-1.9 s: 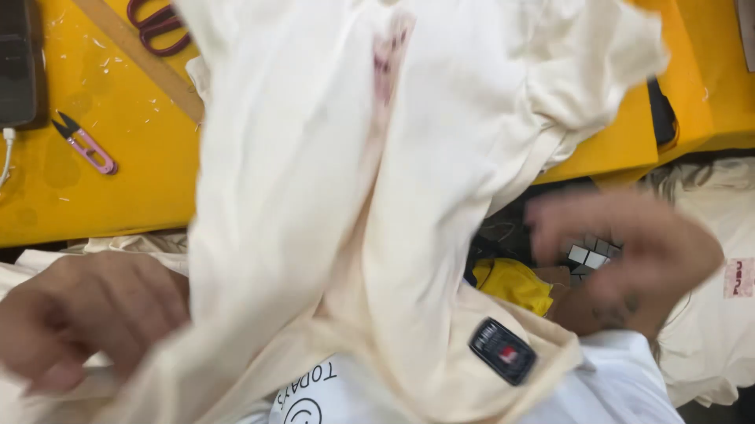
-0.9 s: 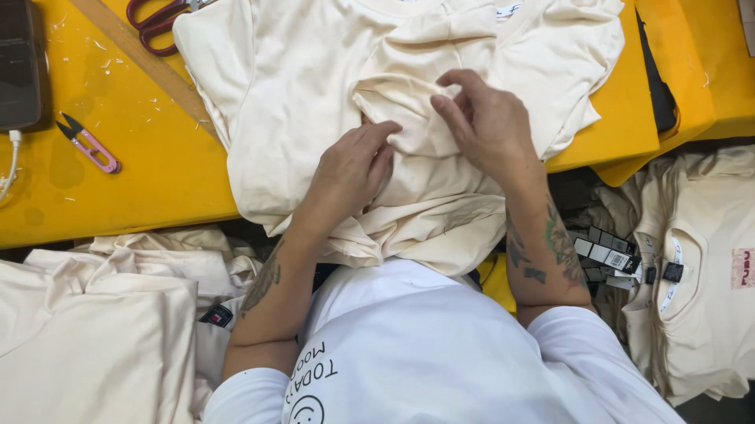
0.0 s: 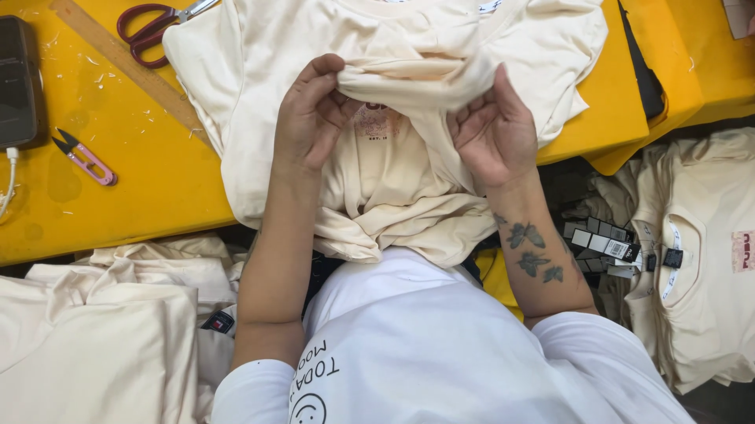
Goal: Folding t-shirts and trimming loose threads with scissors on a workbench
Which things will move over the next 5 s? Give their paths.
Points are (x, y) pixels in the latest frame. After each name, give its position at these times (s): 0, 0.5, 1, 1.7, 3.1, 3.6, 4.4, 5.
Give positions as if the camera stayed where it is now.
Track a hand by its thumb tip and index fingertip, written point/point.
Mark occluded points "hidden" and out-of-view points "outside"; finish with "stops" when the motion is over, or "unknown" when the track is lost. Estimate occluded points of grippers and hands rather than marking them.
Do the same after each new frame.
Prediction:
cream t-shirt with pink FUBU print: (375, 127) (376, 125) (368, 128) (373, 123) (379, 114) stops
red-handled scissors: (170, 22) (170, 22) (170, 22) (139, 39) (384, 134) (384, 134) (390, 128) (388, 127)
left hand: (345, 83)/(346, 69) (339, 108)/(340, 91) (333, 90)/(334, 74) (138, 68)/(132, 62) (353, 168)/(356, 130) (353, 168)/(357, 133) (357, 164)/(364, 126) (355, 159)/(364, 125)
right hand: (496, 71)/(472, 53) (485, 74)/(460, 59) (452, 92)/(464, 75) (433, 105)/(454, 72) (431, 104)/(452, 79) (429, 105)/(452, 81) (426, 110)/(444, 89) (424, 110)/(438, 91)

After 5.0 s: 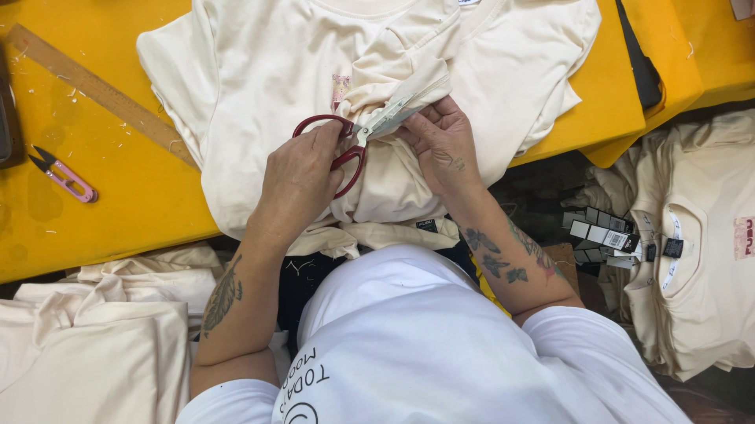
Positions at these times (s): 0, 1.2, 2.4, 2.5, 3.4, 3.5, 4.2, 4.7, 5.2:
cream t-shirt with pink FUBU print: (356, 115) (357, 115) (357, 115) (357, 115) (363, 121) (360, 118) (355, 121) (346, 127) (346, 136)
red-handled scissors: (356, 137) (350, 138) (357, 132) (356, 134) (97, 141) stops
left hand: (332, 166)/(339, 130) (323, 167)/(332, 133) (332, 161)/(341, 126) (335, 163)/(341, 127) (193, 92)/(177, 98) (197, 79)/(189, 83) (259, 115)/(260, 108) (237, 120)/(234, 108) (269, 182)/(261, 156)
right hand: (400, 112)/(414, 92) (394, 117)/(401, 104) (399, 117)/(406, 97) (400, 116)/(406, 97) (399, 127)/(399, 122) (356, 133)/(351, 119) (347, 107)/(335, 96) (290, 165)/(300, 150) (291, 232)/(298, 208)

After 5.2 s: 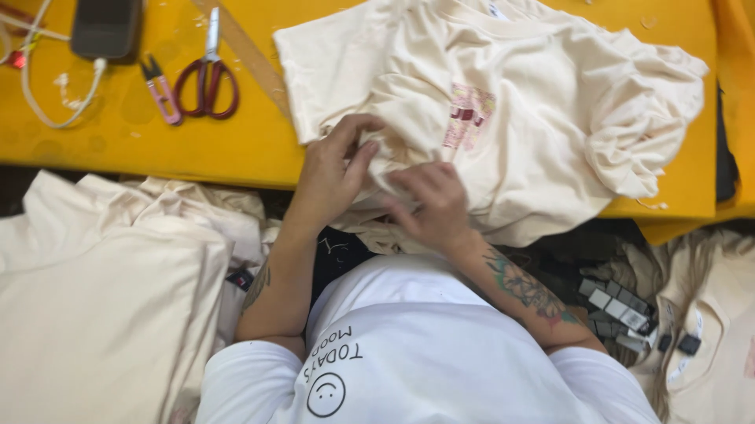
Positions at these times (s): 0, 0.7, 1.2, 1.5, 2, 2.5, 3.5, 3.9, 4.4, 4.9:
cream t-shirt with pink FUBU print: (462, 127) (447, 132) (451, 124) (453, 111) (456, 110) (460, 123) (464, 124) (469, 127) stops
left hand: (375, 147)/(378, 120) (327, 115)/(329, 100) (320, 94)/(319, 80) (316, 91)/(311, 77) (314, 95)/(315, 72) (382, 144)/(370, 100) (362, 125)/(370, 112) (374, 141)/(393, 121) (386, 150)/(399, 147) (256, 66)/(243, 43)
right hand: (376, 199)/(389, 179) (395, 171)/(407, 158) (480, 91)/(443, 80) (490, 82)/(448, 57) (486, 84)/(454, 62) (455, 100)/(416, 89) (501, 97)/(483, 66) (466, 136)/(487, 120) (431, 139)/(422, 132) (423, 145)/(421, 122)

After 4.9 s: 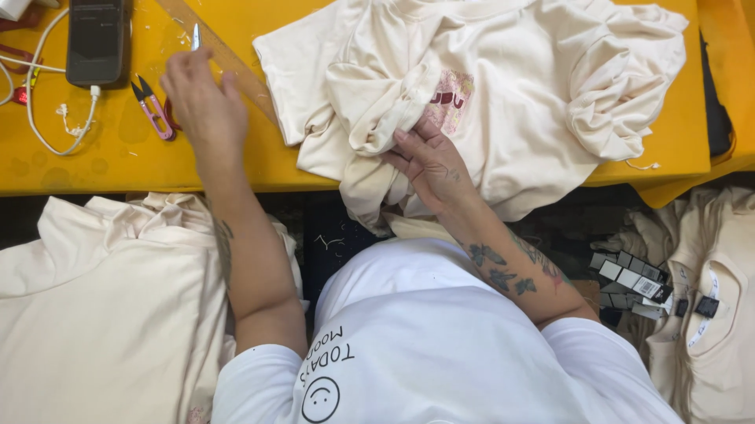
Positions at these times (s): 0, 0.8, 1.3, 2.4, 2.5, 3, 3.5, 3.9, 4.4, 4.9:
red-handled scissors: (195, 68) (215, 95) (309, 144) (317, 163) (317, 163) (316, 162) stops
left hand: (233, 79)/(218, 58) (224, 105)/(205, 112) (309, 177)/(299, 140) (304, 195)/(301, 162) (303, 197)/(301, 165) (300, 197)/(298, 168) (302, 193)/(298, 165) stops
right hand: (398, 135)/(394, 113) (376, 135)/(371, 119) (358, 132)/(360, 117) (353, 140)/(355, 123) (353, 139)/(355, 123) (358, 131)/(356, 122) (371, 119)/(371, 107) (361, 125)/(364, 109) stops

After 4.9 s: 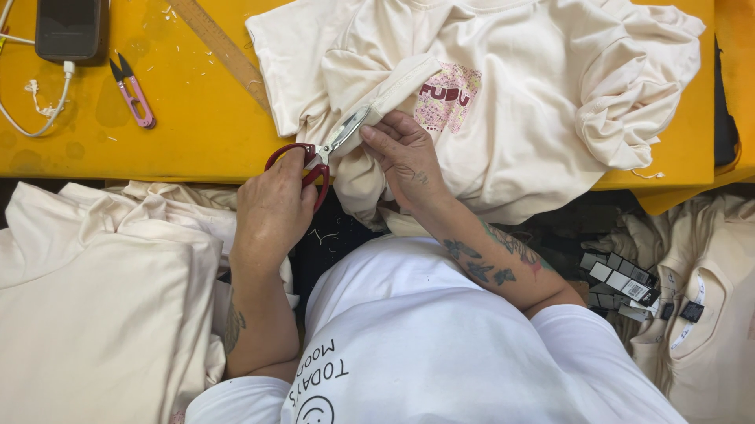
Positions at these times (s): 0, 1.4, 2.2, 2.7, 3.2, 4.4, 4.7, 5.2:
red-handled scissors: (320, 155) (325, 157) (329, 154) (328, 154) (328, 156) (330, 152) (331, 154) (291, 122)
left hand: (305, 192)/(302, 161) (313, 190)/(309, 152) (318, 188)/(314, 151) (315, 189)/(312, 155) (312, 191)/(311, 161) (314, 186)/(312, 152) (313, 189)/(315, 163) (307, 148)/(286, 128)
right hand: (362, 129)/(366, 110) (378, 130)/(384, 108) (369, 134)/(371, 114) (363, 135)/(368, 115) (365, 133)/(369, 114) (367, 132)/(370, 113) (367, 127)/(370, 111) (389, 135)/(387, 118)

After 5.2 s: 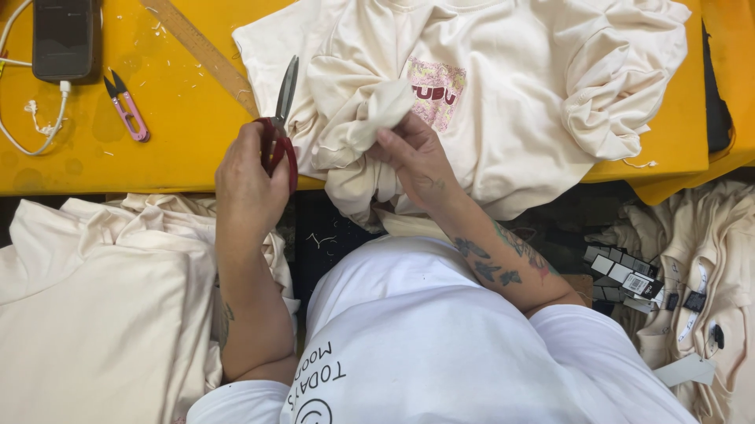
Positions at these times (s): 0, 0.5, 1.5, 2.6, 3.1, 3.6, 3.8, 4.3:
red-handled scissors: (278, 127) (280, 119) (69, 49) (359, 73) (359, 73) (360, 74) (357, 76) (341, 72)
left hand: (295, 152)/(274, 134) (315, 138)/(288, 123) (104, 49)/(56, 9) (462, 134)/(464, 109) (451, 120)/(441, 112) (342, 103)/(325, 74) (333, 109)/(319, 81) (370, 119)/(363, 103)
right hand: (374, 135)/(371, 120) (375, 241)/(377, 233) (572, 122)/(598, 105) (536, 97)/(527, 115) (571, 101)/(558, 101) (523, 119)/(534, 91) (504, 113)/(531, 94) (495, 114)/(529, 93)

